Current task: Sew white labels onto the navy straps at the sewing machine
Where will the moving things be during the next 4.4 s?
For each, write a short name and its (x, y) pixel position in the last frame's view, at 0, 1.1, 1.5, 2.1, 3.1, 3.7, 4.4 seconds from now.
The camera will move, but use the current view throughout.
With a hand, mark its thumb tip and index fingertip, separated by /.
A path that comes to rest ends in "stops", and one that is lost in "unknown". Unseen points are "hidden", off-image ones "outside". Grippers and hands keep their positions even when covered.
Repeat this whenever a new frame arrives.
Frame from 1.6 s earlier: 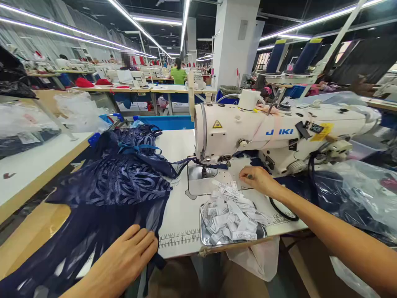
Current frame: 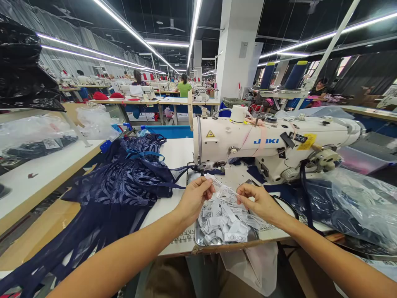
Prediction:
white fabric label: (224, 187) (227, 196) (227, 182) (219, 193) (227, 182) (228, 187) (198, 194)
navy garment strap: hidden hidden hidden hidden (200, 197) (195, 192) (185, 204)
left hand: (216, 180)/(211, 188) (204, 201)/(203, 204) (215, 193)/(214, 191) (224, 190)/(219, 190) (199, 194)/(203, 193) (199, 186)/(195, 193) (198, 191)/(194, 203)
right hand: (237, 199)/(238, 202) (233, 197)/(235, 196) (230, 182)/(233, 185) (221, 193)/(224, 197) (234, 178)/(237, 185) (234, 185)/(237, 190) (203, 191)/(205, 194)

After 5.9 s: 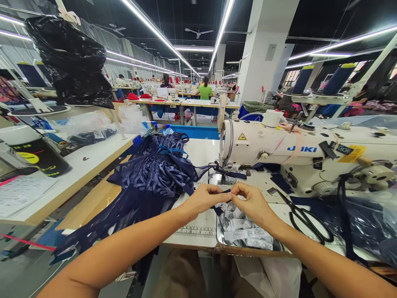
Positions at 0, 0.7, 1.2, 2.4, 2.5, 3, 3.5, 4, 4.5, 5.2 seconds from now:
navy garment strap: (223, 195) (223, 193) (222, 191) (227, 188) (227, 188) (227, 186) (227, 186) (227, 187) (226, 186) (227, 182)
left hand: (232, 197)/(221, 205) (228, 198)/(220, 204) (226, 196)/(222, 199) (224, 190)/(219, 193) (224, 190)/(219, 192) (221, 190)/(217, 193) (222, 189)/(219, 192) (223, 189)/(221, 192) (223, 190)/(220, 193) (225, 192)/(227, 192)
right hand: (232, 196)/(235, 200) (227, 193)/(232, 199) (226, 191)/(230, 196) (271, 172)/(269, 173) (260, 177)/(254, 177) (232, 184)/(232, 183) (233, 185)/(232, 189) (232, 185)/(232, 190) (233, 190)/(227, 192) (239, 185)/(227, 183)

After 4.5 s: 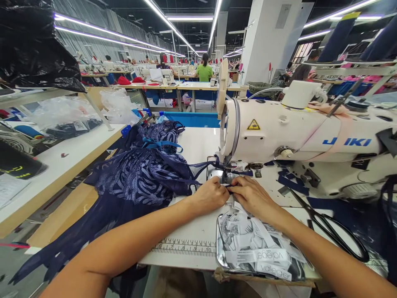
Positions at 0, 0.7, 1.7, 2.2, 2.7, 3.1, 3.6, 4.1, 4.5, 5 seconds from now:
white fabric label: (230, 199) hidden hidden hidden (219, 174) (216, 174) (215, 172) (217, 172) (219, 172) hidden
navy garment strap: (228, 187) (228, 182) (228, 179) (230, 178) (224, 176) (226, 175) (226, 175) (225, 174) (225, 174) (221, 171)
left hand: (224, 192)/(221, 196) (226, 194)/(229, 194) (227, 192)/(229, 191) (228, 188)/(229, 189) (209, 180)/(220, 174) (218, 191)/(226, 185) (215, 191)/(225, 184) (213, 189)/(224, 183) (212, 184)/(223, 180) (211, 179)/(210, 178)
right hand: (236, 192)/(228, 195) (243, 185)/(228, 182) (240, 182)/(227, 179) (240, 181)/(226, 175) (231, 190)/(226, 181) (236, 185)/(226, 183) (236, 186)/(227, 184) (235, 186)/(226, 183) (233, 187)/(226, 179) (234, 180)/(231, 173)

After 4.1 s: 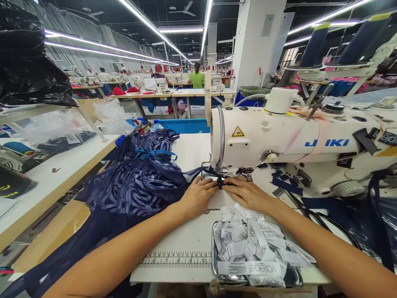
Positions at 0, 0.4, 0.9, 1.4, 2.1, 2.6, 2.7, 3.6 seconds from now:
left hand: (208, 197)/(219, 190) (207, 191)/(218, 186) (206, 186)/(205, 185) (213, 180)/(214, 178) (212, 179)/(214, 175) (213, 175)/(214, 173) (212, 175)/(214, 174) (201, 162)/(208, 163)
right hand: (230, 192)/(222, 189) (229, 193)/(221, 185) (229, 185)/(226, 178) (243, 191)/(235, 195) (237, 192)/(232, 198) (233, 192)/(228, 195) (233, 191)/(228, 194) (235, 191)/(232, 190)

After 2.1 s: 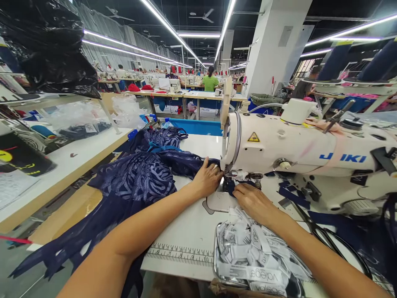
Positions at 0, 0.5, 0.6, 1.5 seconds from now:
left hand: (218, 180)/(220, 177) (219, 177)/(221, 175) (219, 177)/(220, 176) (211, 162)/(217, 164)

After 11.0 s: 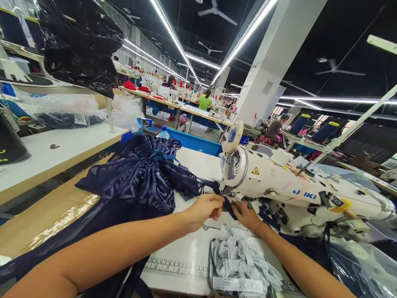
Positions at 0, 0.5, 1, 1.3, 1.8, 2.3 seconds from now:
navy garment strap: (228, 206) (226, 207) (228, 204) (227, 205) (221, 198) (231, 201)
left hand: (225, 201)/(225, 202) (237, 120)/(244, 122) (216, 195)/(222, 194) (217, 207)/(224, 209) (216, 222)/(225, 223) (229, 212)/(232, 208)
right hand: (234, 207)/(230, 206) (232, 206)/(228, 206) (234, 206)/(231, 205) (234, 208)/(230, 205) (228, 203)/(225, 208) (233, 212)/(233, 216)

